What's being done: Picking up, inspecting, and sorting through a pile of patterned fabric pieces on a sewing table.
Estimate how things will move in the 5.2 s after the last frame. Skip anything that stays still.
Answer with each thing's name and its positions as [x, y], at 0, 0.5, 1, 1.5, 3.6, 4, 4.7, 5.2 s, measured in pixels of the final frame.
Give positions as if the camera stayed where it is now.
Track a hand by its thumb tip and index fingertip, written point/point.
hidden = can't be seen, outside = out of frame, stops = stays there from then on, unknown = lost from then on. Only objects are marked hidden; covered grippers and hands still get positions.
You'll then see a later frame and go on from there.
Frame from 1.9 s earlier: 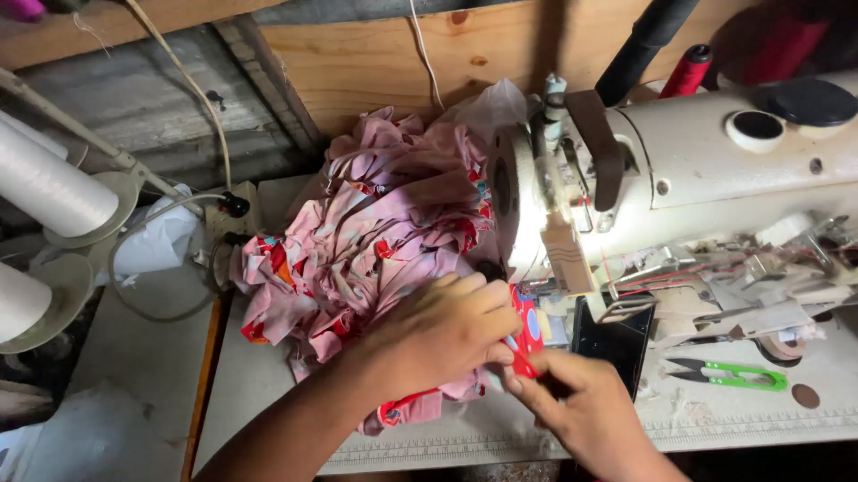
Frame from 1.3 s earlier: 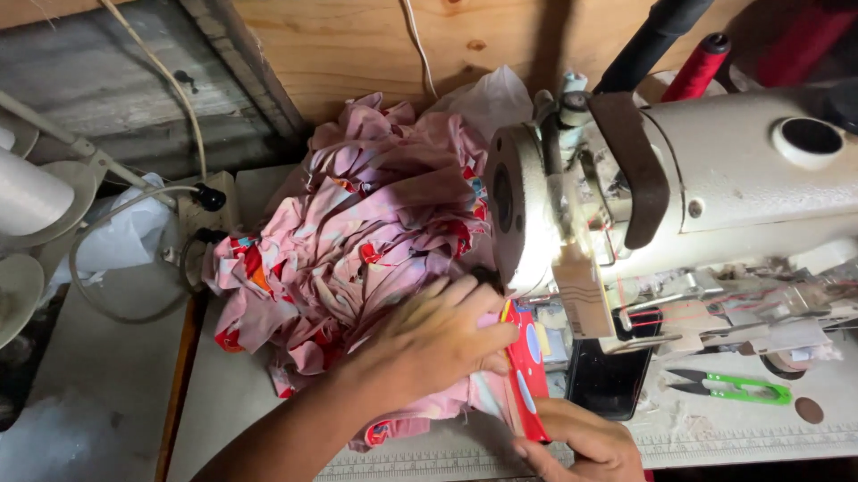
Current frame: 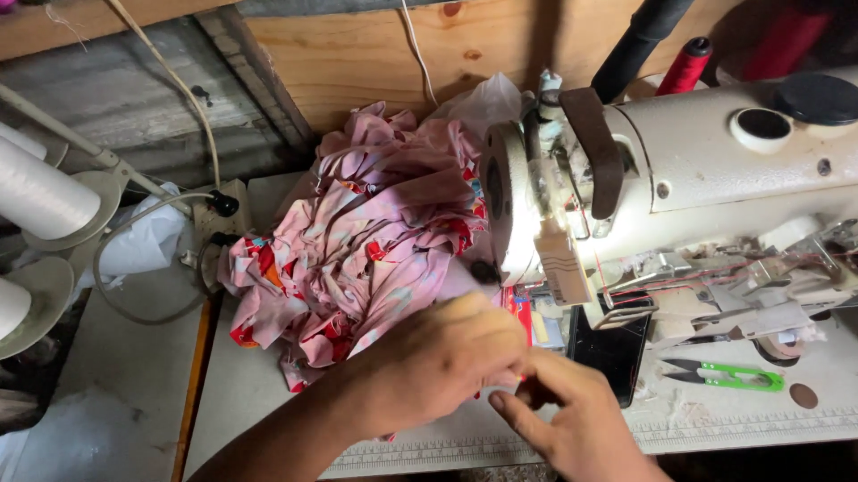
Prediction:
green thread snips: [727, 376] [727, 376] [727, 376] [727, 376] [727, 376] [715, 390] [485, 332] [544, 368]
pink garment with red patterned cuffs: [416, 308] [443, 382] [443, 388] [446, 385] [444, 359] [403, 373] [377, 383] [366, 400]
left hand: [509, 369]/[495, 375] [486, 341]/[489, 329] [485, 331]/[485, 343] [485, 331]/[487, 342] [476, 251]/[468, 258] [429, 344]/[418, 320] [433, 351]/[434, 364] [456, 421]/[448, 428]
right hand: [494, 396]/[502, 392] [507, 414]/[510, 406] [508, 399]/[509, 380] [510, 387]/[513, 372] unknown

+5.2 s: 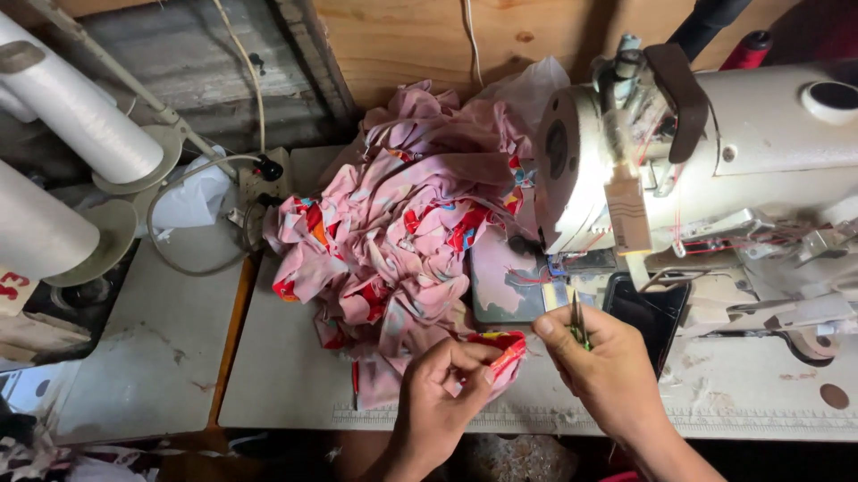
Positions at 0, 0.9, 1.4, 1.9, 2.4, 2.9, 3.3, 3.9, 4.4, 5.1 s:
green thread snips: [579, 328] [555, 385] [566, 373] [544, 399] [578, 396] [584, 395] [581, 397] [605, 400] [649, 403] [773, 358]
pink garment with red patterned cuffs: [409, 341] [410, 354] [414, 351] [419, 348] [421, 350] [418, 349] [419, 346] [418, 347] [420, 348] [321, 380]
left hand: [492, 368]/[484, 373] [493, 354]/[491, 367] [511, 381]/[509, 391] [516, 410]/[508, 420] [538, 455]/[530, 436] [556, 451]/[528, 439] [558, 434]/[518, 439] [559, 427]/[515, 440] [533, 416]/[510, 388] [214, 404]/[126, 353]
right hand: [537, 323]/[540, 342] [538, 389]/[552, 363] [546, 375]/[554, 359] [528, 407]/[543, 388] [562, 407]/[570, 377] [560, 402]/[575, 372] [556, 406]/[571, 379] [580, 395]/[585, 381] [618, 396]/[626, 376] [435, 445]/[453, 362]

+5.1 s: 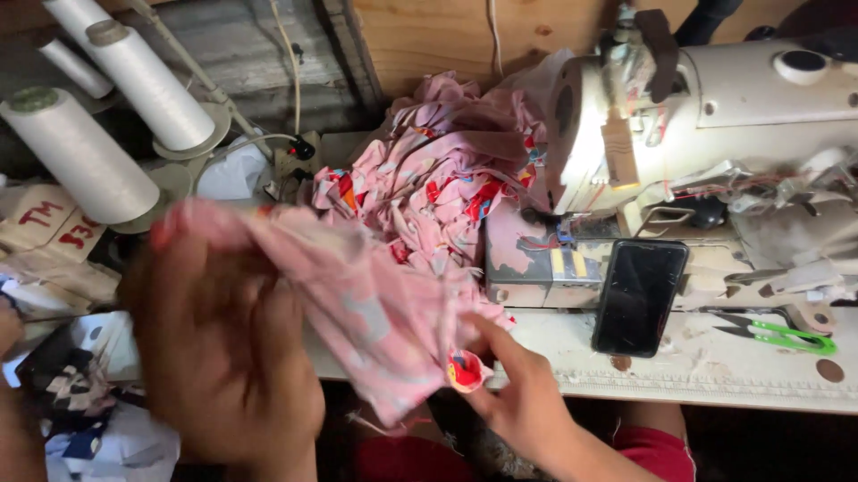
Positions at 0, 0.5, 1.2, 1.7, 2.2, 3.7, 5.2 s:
green thread snips: [776, 333] [776, 333] [671, 397] [596, 412] [768, 337] stops
pink garment with red patterned cuffs: [355, 301] [469, 302] [468, 317] [475, 314] [475, 309] [434, 285] [438, 284]
left hand: [279, 288]/[220, 235] [476, 346]/[468, 356] [525, 421]/[520, 404] [556, 445]/[555, 373] [556, 422]/[562, 403] [491, 382]/[470, 382] [499, 389]/[515, 372]
right hand: [447, 382]/[467, 312] [617, 386]/[620, 361] [652, 401]/[669, 359] [590, 420]/[599, 397] [625, 403]/[612, 363] [559, 391]/[558, 413] [547, 413]/[550, 386]

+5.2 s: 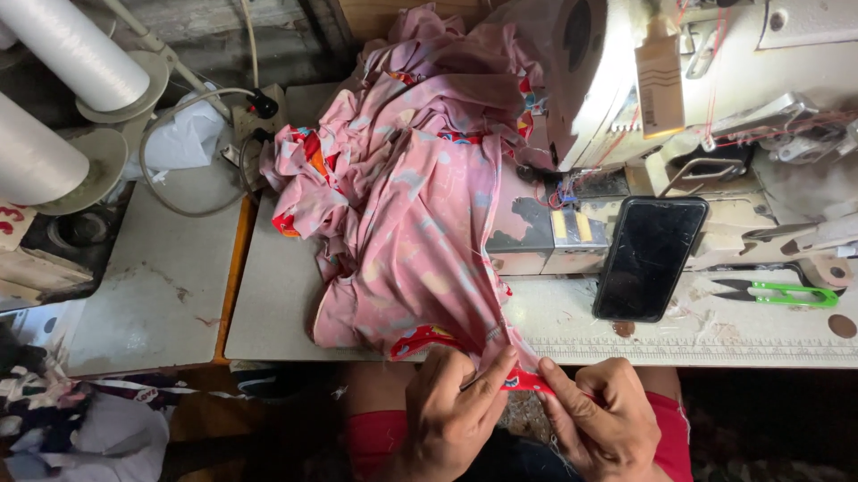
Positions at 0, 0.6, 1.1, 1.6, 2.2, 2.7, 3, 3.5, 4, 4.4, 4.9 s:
pink garment with red patterned cuffs: [422, 254] [418, 254] [431, 217] [443, 201] [440, 199] [441, 199] [462, 217] [444, 227] [437, 239] [435, 246] [427, 240]
left hand: [494, 367]/[512, 350] [491, 371]/[494, 362] [531, 163]/[518, 178] [543, 165]/[540, 157] [547, 154]/[543, 150] [543, 140]/[537, 127] [543, 157]/[537, 151] [518, 166]/[515, 173] [520, 146]/[510, 155] [527, 161]/[505, 168] [546, 205]/[524, 202]
right hand: [547, 389]/[550, 361] [553, 406]/[563, 351] [562, 259]/[553, 297] [573, 256]/[554, 300] [580, 249]/[560, 292] [573, 240]/[552, 277] [572, 224]/[557, 275] [580, 237]/[572, 210] [566, 207]/[550, 209] [558, 221]/[558, 232] [529, 233]/[536, 250]

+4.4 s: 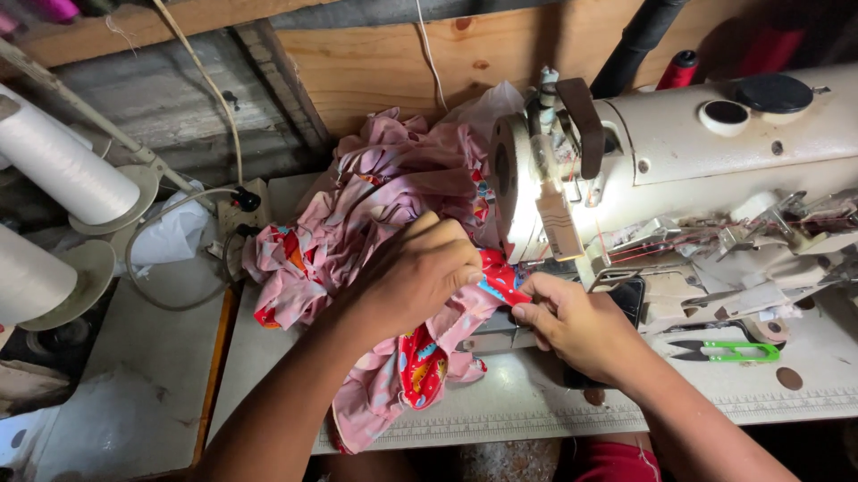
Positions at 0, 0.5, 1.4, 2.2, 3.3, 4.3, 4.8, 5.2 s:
pink garment with red patterned cuffs: [409, 345] [399, 344] [415, 316] [410, 304] [417, 311] [411, 298] [416, 332] [408, 288]
left hand: [483, 270]/[465, 274] [503, 308]/[481, 310] [499, 315]/[489, 301] [511, 347]/[503, 348] [487, 314]/[486, 320] [519, 322]/[503, 332] [457, 239]/[457, 243] [504, 256]/[493, 261]
right hand: [522, 309]/[523, 319] [494, 327]/[502, 342] [513, 392]/[513, 399] [519, 413]/[512, 408] [515, 370]/[512, 363] [533, 351]/[527, 325] [772, 374]/[775, 385] unknown

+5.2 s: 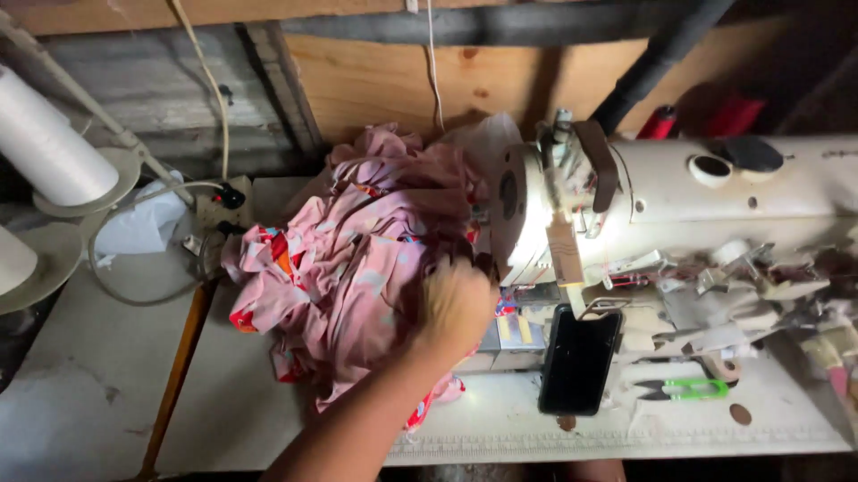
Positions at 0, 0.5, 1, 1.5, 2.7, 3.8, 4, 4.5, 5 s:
green thread snips: [684, 390] [684, 390] [585, 400] [473, 364] [496, 405] [504, 412] [498, 404] [663, 418] [703, 457]
pink garment with red patterned cuffs: [389, 308] [383, 357] [377, 324] [375, 335] [376, 339] [383, 343] [380, 343] [385, 364] [406, 421]
left hand: [488, 284]/[476, 287] [393, 277]/[381, 277] [439, 360]/[427, 368] [426, 392]/[417, 405] [445, 391]/[444, 400] [457, 392]/[460, 403] [464, 398]/[462, 410] [348, 435]/[338, 435] outside

